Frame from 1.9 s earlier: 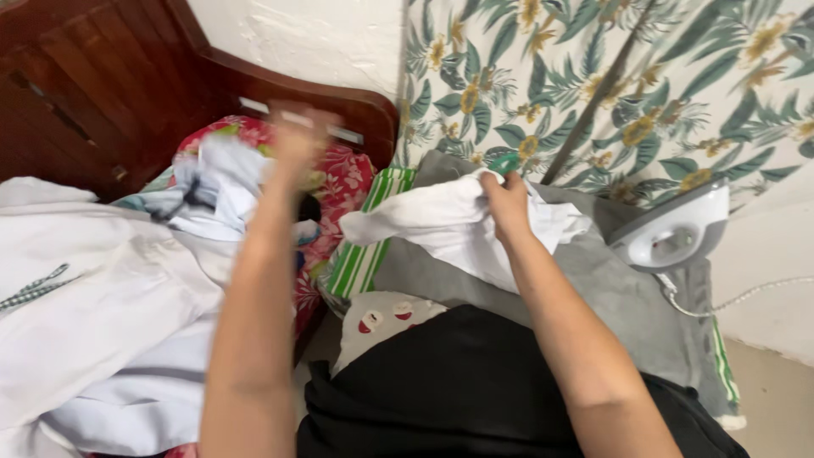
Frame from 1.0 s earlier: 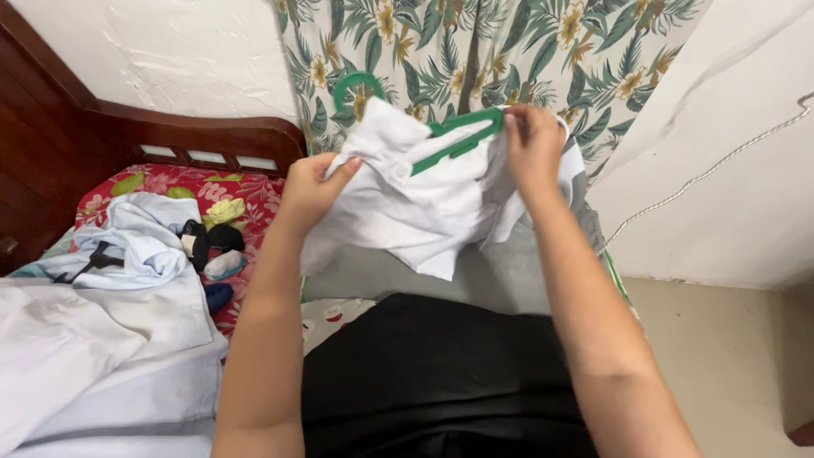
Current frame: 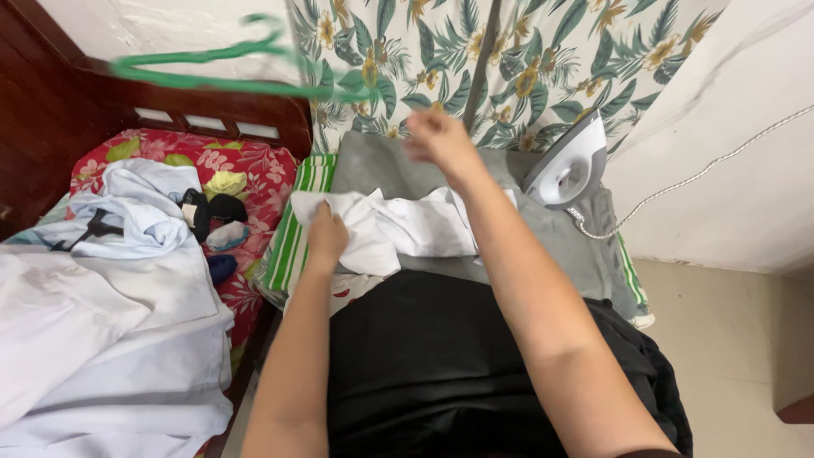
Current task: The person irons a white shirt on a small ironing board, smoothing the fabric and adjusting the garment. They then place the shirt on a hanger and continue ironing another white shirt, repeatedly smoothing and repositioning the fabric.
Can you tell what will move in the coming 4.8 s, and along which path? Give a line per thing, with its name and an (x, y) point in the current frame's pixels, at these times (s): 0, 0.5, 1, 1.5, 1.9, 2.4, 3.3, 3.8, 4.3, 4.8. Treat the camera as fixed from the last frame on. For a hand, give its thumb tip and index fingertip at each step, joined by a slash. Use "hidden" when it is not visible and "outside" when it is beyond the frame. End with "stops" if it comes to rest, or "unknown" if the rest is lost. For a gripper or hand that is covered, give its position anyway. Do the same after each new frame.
white shirt: (401, 226) (395, 228) (411, 220) (409, 218) (407, 217) (411, 216) (409, 216) (402, 215) (402, 225) (446, 163)
green plastic hanger: (248, 71) (196, 160) stops
left hand: (334, 214)/(325, 204) (424, 195)/(415, 201) (458, 248)/(457, 253) (466, 250)/(462, 247) (458, 239)/(457, 240) (469, 243)/(466, 236) (466, 238)/(459, 227) (435, 225)/(432, 222) (454, 230)/(462, 216) (324, 128)/(328, 117)
right hand: (426, 126)/(428, 126) (466, 243)/(470, 249) (466, 249)/(469, 249) (471, 246)/(470, 249) (466, 244)/(464, 245) (472, 241)/(471, 245) (472, 238)/(466, 241) (491, 226)/(488, 231) (480, 227)/(472, 199) (574, 92)/(577, 95)

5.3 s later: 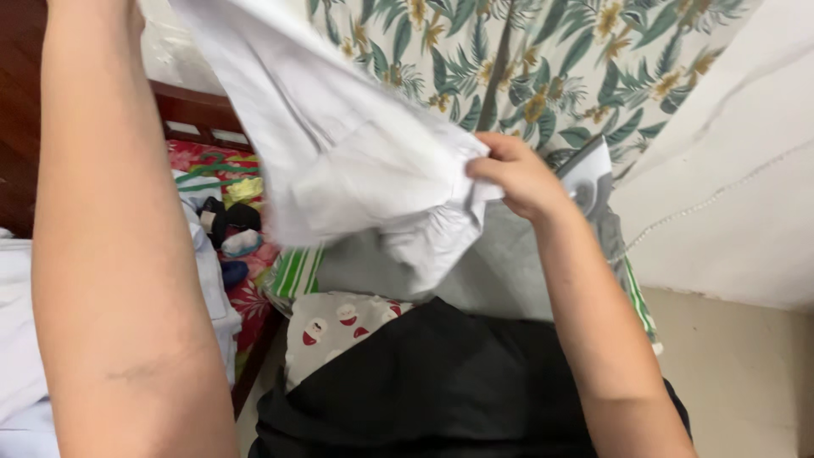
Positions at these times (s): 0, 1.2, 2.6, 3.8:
white shirt: (362, 159) (400, 212) (409, 209) (387, 210)
white and grey electric iron: (585, 181) (585, 181) (555, 224) (463, 213)
left hand: outside (458, 228)/(438, 210) (475, 269)/(432, 226) (435, 267)/(397, 231)
right hand: (469, 174)/(454, 151) (551, 263)/(555, 268) (540, 224)/(558, 208) (460, 218)/(476, 200)

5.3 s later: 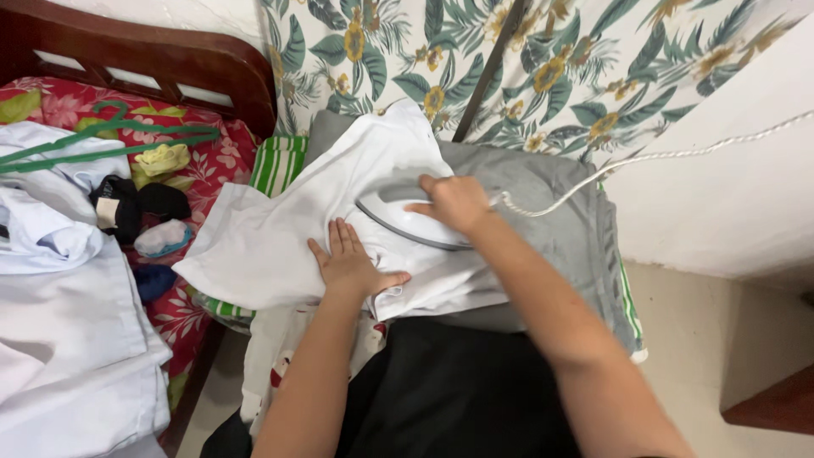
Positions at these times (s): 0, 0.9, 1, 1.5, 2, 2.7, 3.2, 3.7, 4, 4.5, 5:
white and grey electric iron: (413, 214) (487, 256) (498, 259) (550, 206) (468, 198) (469, 192) (485, 216) (520, 241) (485, 224) (417, 213) (407, 201)
left hand: (407, 283)/(345, 226) (399, 281)/(343, 222) (399, 281)/(343, 222) (443, 262)/(413, 213) (436, 273)/(383, 217) (435, 276)/(384, 220) (436, 275)/(383, 219) (432, 267)/(376, 217) (381, 234)/(357, 206) (371, 235)/(348, 207) (370, 235)/(349, 207)
right hand: (410, 211)/(430, 190) (483, 260)/(507, 236) (493, 262)/(515, 238) (535, 203)/(571, 189) (451, 176)/(484, 175) (448, 168)/(480, 173) (465, 190)/(497, 191) (501, 222)/(531, 214) (475, 216)/(506, 205) (400, 204)/(428, 192) (385, 191)/(413, 182)

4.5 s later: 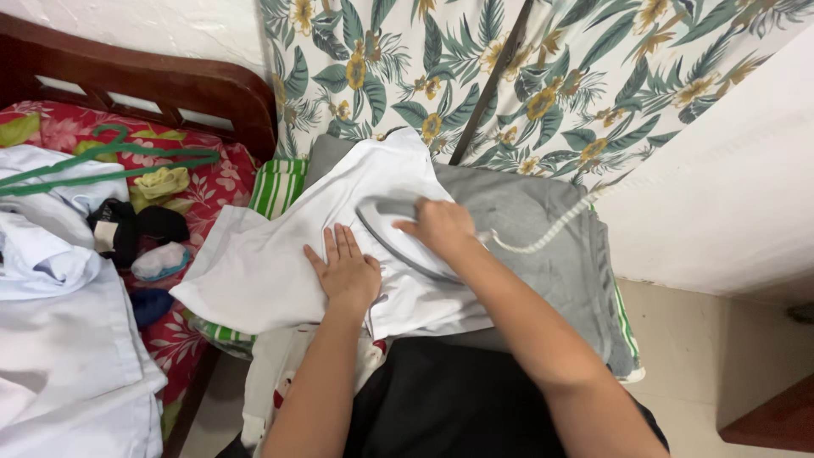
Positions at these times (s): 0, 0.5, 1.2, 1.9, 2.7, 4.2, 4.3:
white shirt: (346, 242) (346, 242) (346, 242) (346, 242) (360, 254) (375, 262) (375, 262)
white and grey electric iron: (412, 237) (403, 225) (410, 223) (437, 225) (582, 256) (417, 229) (430, 253)
left hand: (366, 257)/(344, 228) (365, 257)/(344, 228) (364, 259)/(344, 229) (366, 256)/(344, 227) (460, 342)/(467, 286) (382, 259)/(358, 229) (380, 258)/(356, 228)
right hand: (395, 227)/(424, 216) (381, 215)/(409, 206) (392, 212)/(419, 205) (424, 210)/(451, 204) (574, 234)/(613, 241) (400, 214)/(429, 208) (414, 236)/(442, 229)

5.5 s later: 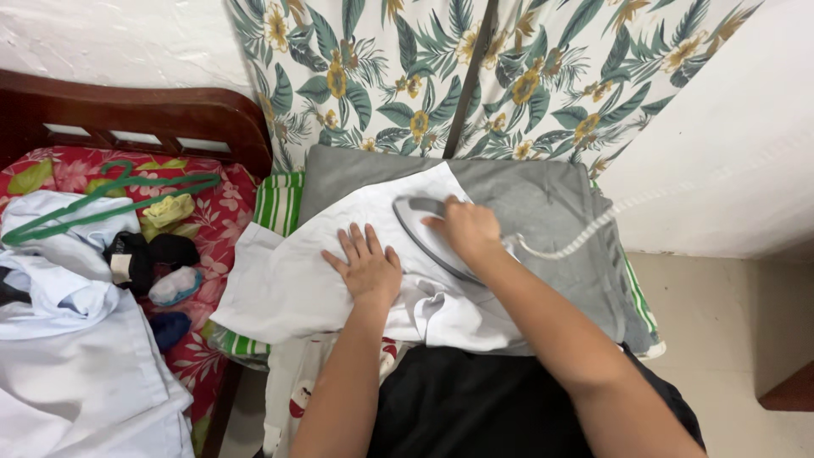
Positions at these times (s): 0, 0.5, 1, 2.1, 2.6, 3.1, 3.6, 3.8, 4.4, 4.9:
white shirt: (375, 265) (375, 265) (375, 265) (375, 265) (375, 265) (375, 265) (375, 265) (375, 265) (375, 265) (400, 266)
white and grey electric iron: (440, 237) (438, 238) (418, 219) (448, 235) (443, 211) (472, 254) (420, 205) (450, 228) (461, 224) (574, 272)
right hand: (424, 220)/(452, 211) (421, 217)/(447, 213) (400, 203)/(428, 194) (429, 220)/(454, 212) (427, 195)/(456, 188) (451, 235)/(480, 228) (399, 189)/(426, 182) (433, 215)/(438, 201) (450, 204)/(474, 195) (554, 248)/(593, 240)

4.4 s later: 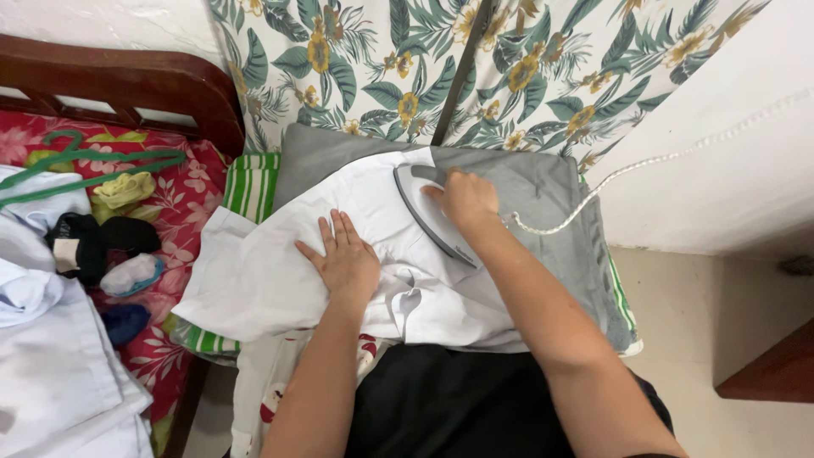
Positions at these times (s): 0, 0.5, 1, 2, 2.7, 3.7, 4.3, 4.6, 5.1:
white shirt: (356, 254) (373, 256) (377, 262) (360, 256) stops
white and grey electric iron: (438, 214) (547, 264) (538, 222) (406, 202) (403, 195) (486, 236) (442, 236) (424, 208) (427, 223)
left hand: (361, 244)/(340, 215) (424, 270)/(413, 230) (459, 325)/(446, 318) (331, 202)/(323, 203) (329, 198)/(319, 199) (325, 199)/(317, 199) (322, 197)/(314, 199) (322, 197)/(315, 199) (323, 193)/(310, 189)
right hand: (427, 193)/(451, 185) (530, 240)/(568, 233) (526, 197)/(566, 192) (387, 194)/(414, 181) (391, 195)/(418, 176) (472, 214)/(498, 203) (428, 216)/(456, 204) (410, 195)/(438, 186) (414, 219)/(442, 202)

